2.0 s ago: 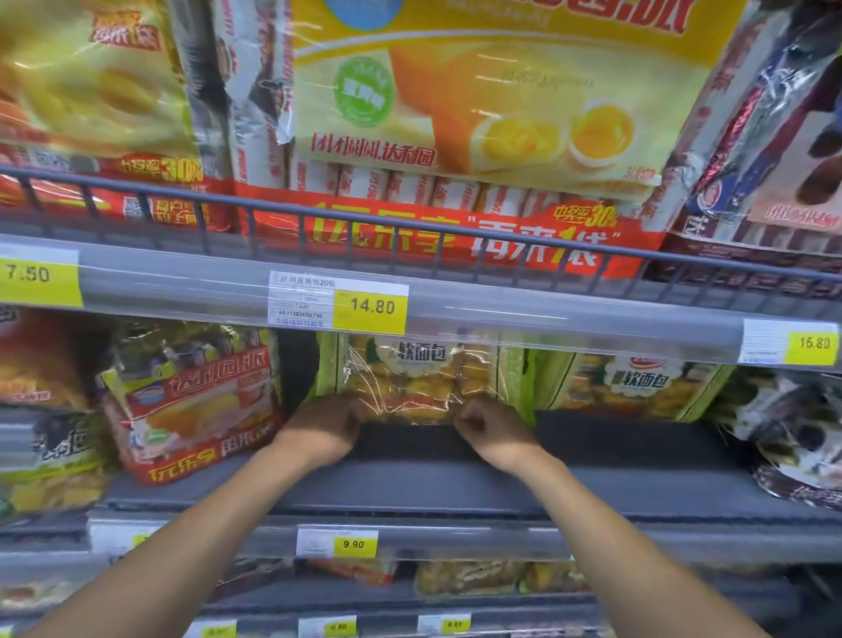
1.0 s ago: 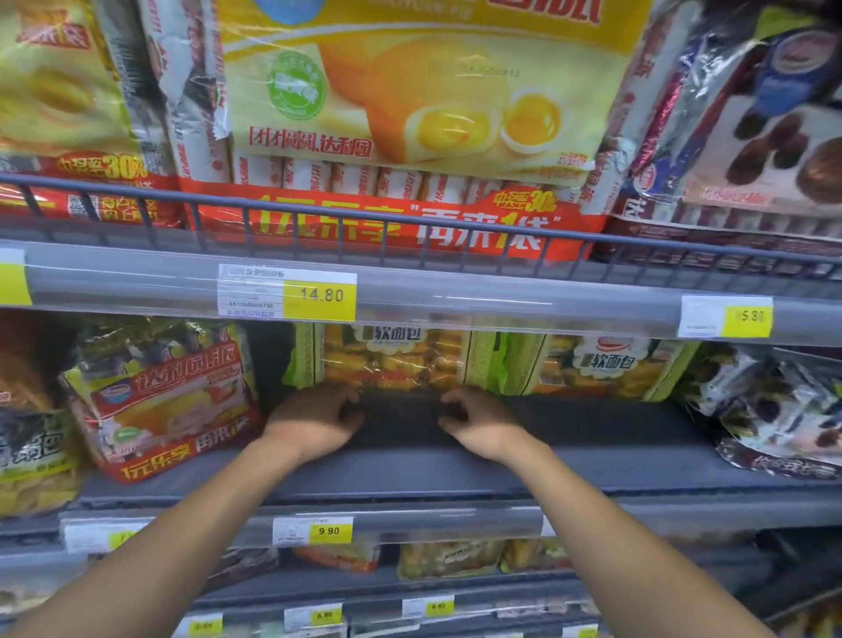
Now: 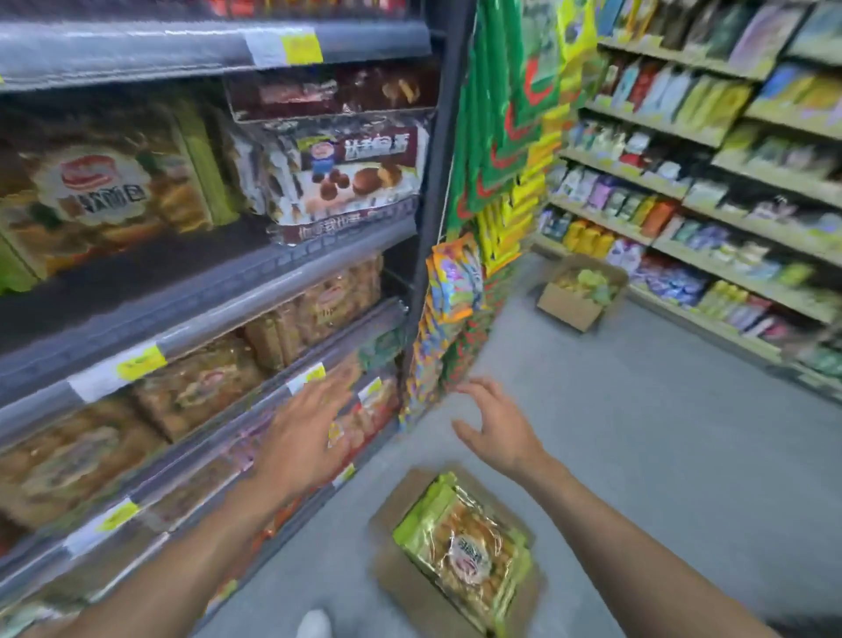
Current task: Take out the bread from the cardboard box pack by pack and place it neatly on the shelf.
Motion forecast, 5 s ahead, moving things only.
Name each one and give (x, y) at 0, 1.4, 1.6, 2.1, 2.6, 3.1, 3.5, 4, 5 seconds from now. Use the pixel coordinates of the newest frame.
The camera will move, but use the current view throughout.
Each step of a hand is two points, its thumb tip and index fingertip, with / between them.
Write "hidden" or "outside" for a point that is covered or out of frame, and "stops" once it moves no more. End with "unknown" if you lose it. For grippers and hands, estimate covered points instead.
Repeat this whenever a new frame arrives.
green-edged soft bread pack: (463, 555) (468, 551) (466, 555) (472, 547) (508, 463) (511, 383) (385, 400) outside outside
left hand: (353, 436)/(356, 394) (441, 520)/(424, 514) (443, 521)/(434, 522) (440, 515)/(441, 513) (460, 430)/(461, 428) (425, 349)/(435, 364) (282, 317)/(269, 363) outside/(22, 312) outside
right hand: (454, 421)/(456, 395) (511, 576)/(512, 579) (508, 577)/(504, 584) (522, 576)/(514, 572) (570, 500)/(564, 506) (585, 420)/(585, 437) (479, 436)/(473, 432) (173, 448)/(185, 384) (118, 412)/(141, 393)

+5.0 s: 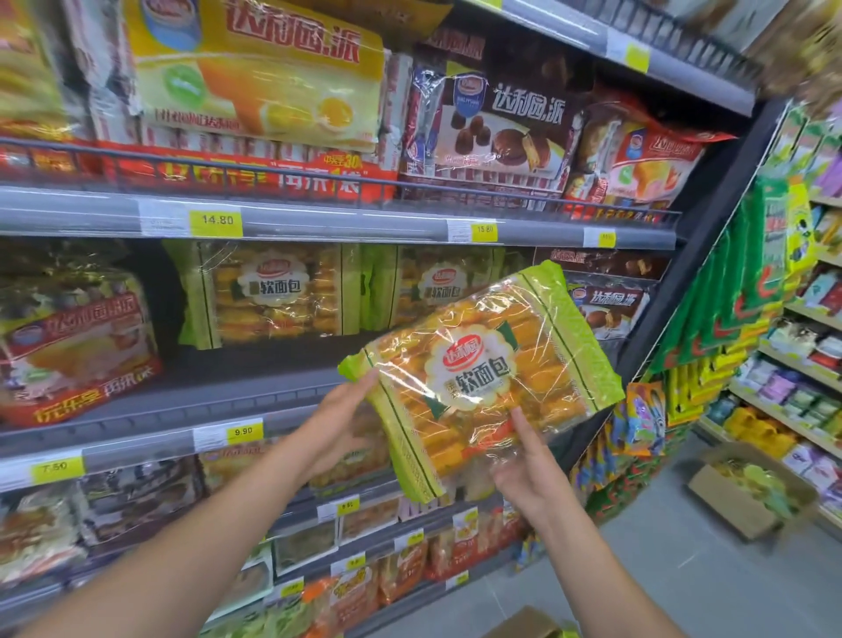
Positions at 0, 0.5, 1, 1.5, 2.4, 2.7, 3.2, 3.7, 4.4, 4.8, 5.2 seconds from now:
green-edged soft bread pack: (480, 378) (446, 372) (379, 364) (321, 342) (299, 327) (299, 323) (299, 318) (297, 319) (297, 310) stops
left hand: (384, 371)/(386, 381) (367, 372)/(358, 349) (290, 349)/(289, 325) (213, 302)/(200, 300) (237, 297)/(204, 281) (217, 348)/(203, 332) (222, 360)/(241, 349) (226, 353)/(240, 344) (314, 390)/(309, 342) (444, 459)/(447, 410) (583, 582)/(585, 525)
right hand: (507, 411)/(492, 407) (462, 400)/(452, 402) (456, 355)/(483, 349) (375, 348)/(379, 343) (362, 324)/(377, 314) (346, 335)/(344, 336) (330, 349)/(329, 344) (328, 346)/(327, 341) (383, 382)/(397, 347) (517, 459)/(535, 421) (692, 599)/(706, 564)

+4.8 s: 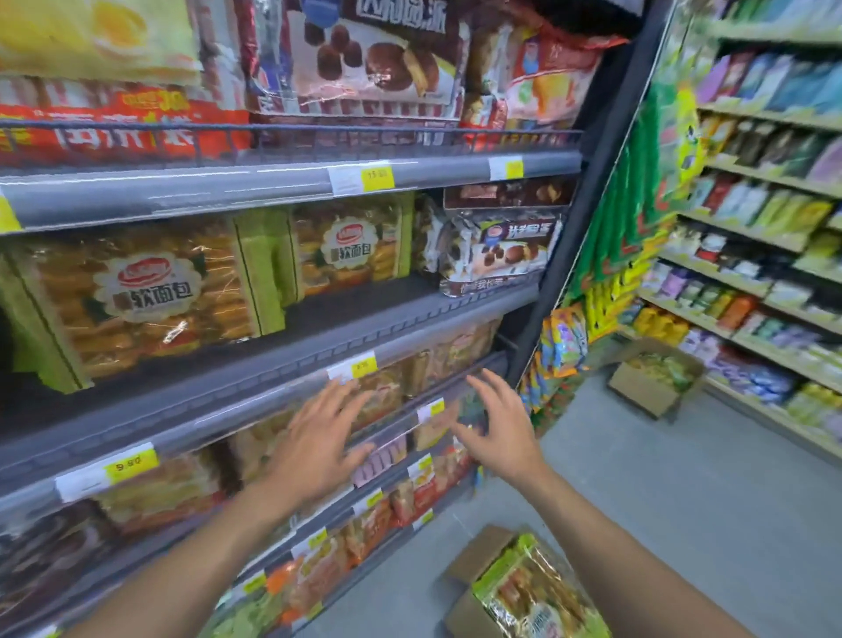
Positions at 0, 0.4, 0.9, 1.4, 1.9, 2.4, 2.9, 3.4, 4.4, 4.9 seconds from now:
green-edged soft bread pack with sideways label: (537, 605) (537, 605) (537, 605) (537, 605) (542, 614) (530, 628) (540, 622) (590, 587) (619, 379) (438, 338)
left hand: (376, 440)/(372, 386) (529, 518)/(526, 463) (579, 574)/(583, 526) (543, 564)/(536, 537) (523, 570)/(517, 560) (521, 582)/(510, 582) (525, 575)/(517, 573) (574, 538)/(549, 534) (598, 369)/(568, 352) (378, 334)/(349, 311)
right hand: (452, 421)/(466, 377) (623, 508)/(632, 471) (706, 598)/(705, 565) outside/(650, 627) outside outside outside (646, 614)/(647, 607) (712, 401)/(704, 392) (537, 322)/(526, 310)

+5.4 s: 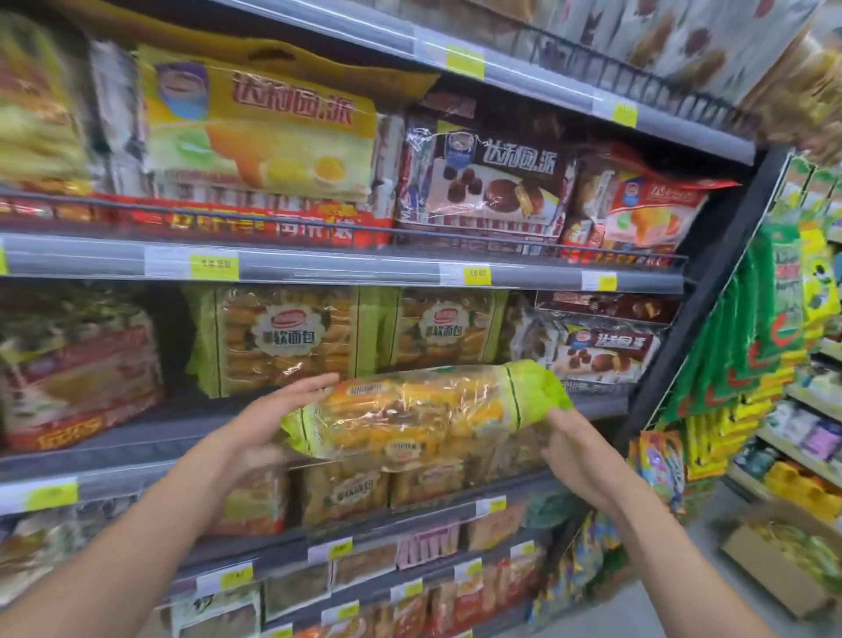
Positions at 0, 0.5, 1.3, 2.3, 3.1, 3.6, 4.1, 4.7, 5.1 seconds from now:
green-edged soft bread pack with sideways label: (424, 414) (394, 423) (313, 404) (298, 355) (293, 348) (278, 349) (279, 346) (273, 350) (273, 350)
left hand: (337, 389)/(340, 375) (274, 360)/(315, 404) (256, 380)/(213, 360) (245, 397)/(227, 354) (255, 391)/(205, 326) (241, 399)/(192, 327) (252, 396)/(212, 324) (242, 418)/(221, 355) (334, 477)/(338, 407)
right hand: (539, 409)/(518, 390) (459, 391)/(510, 352) (388, 363)/(401, 365) (363, 360)/(382, 354) (326, 385)/(342, 378) (328, 387)/(357, 334) (324, 385)/(353, 330) (334, 399)/(366, 348) (410, 463)/(443, 408)

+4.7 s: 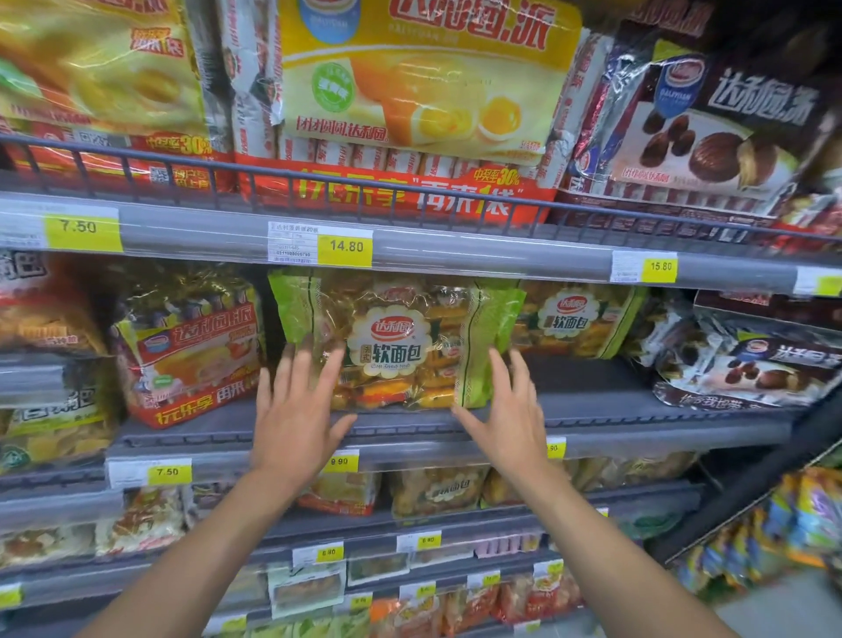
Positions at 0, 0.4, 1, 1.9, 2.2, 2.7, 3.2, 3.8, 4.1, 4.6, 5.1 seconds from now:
left hand: (352, 416)/(334, 345) (454, 500)/(462, 420) outside outside outside outside outside outside outside outside outside
right hand: (452, 404)/(492, 347) (548, 500)/(591, 435) outside outside outside outside outside outside outside outside outside

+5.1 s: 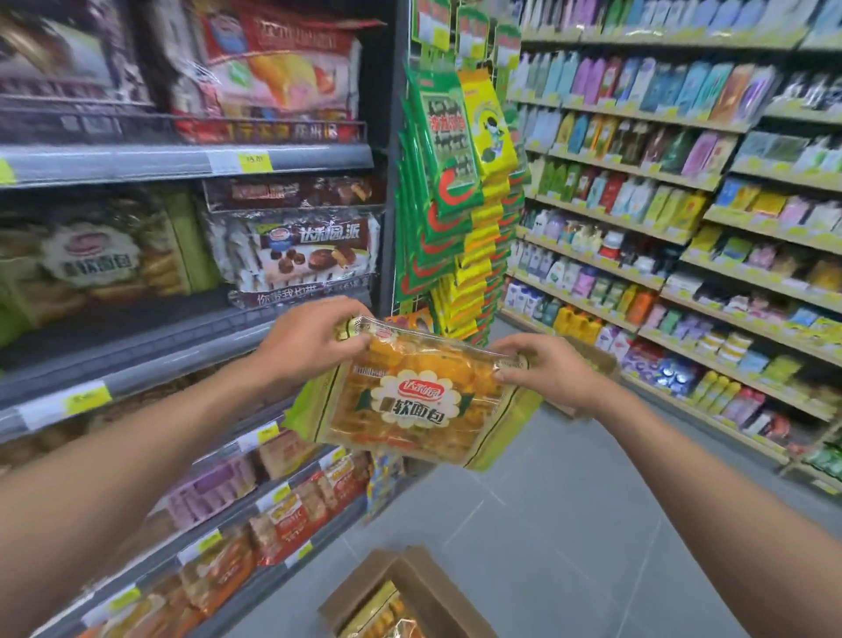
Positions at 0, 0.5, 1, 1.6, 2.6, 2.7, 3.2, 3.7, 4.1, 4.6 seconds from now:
green-edged soft bread pack: (414, 397) (280, 383) (112, 370) (65, 342) (107, 287) (107, 281) (105, 281) (101, 274) stops
left hand: (372, 334)/(375, 317) (212, 291)/(224, 288) outside outside outside outside (6, 317)/outside (50, 329)/(47, 321) (63, 330)/(69, 331) (42, 334)/(57, 310)
right hand: (493, 377)/(490, 350) (373, 339)/(373, 312) (229, 307)/(293, 237) (155, 313)/(202, 307) (174, 261)/(218, 255) (177, 253)/(224, 248) (184, 264)/(208, 270) (168, 309)/(170, 312) (161, 308)/(169, 312) (159, 303)/(166, 305)

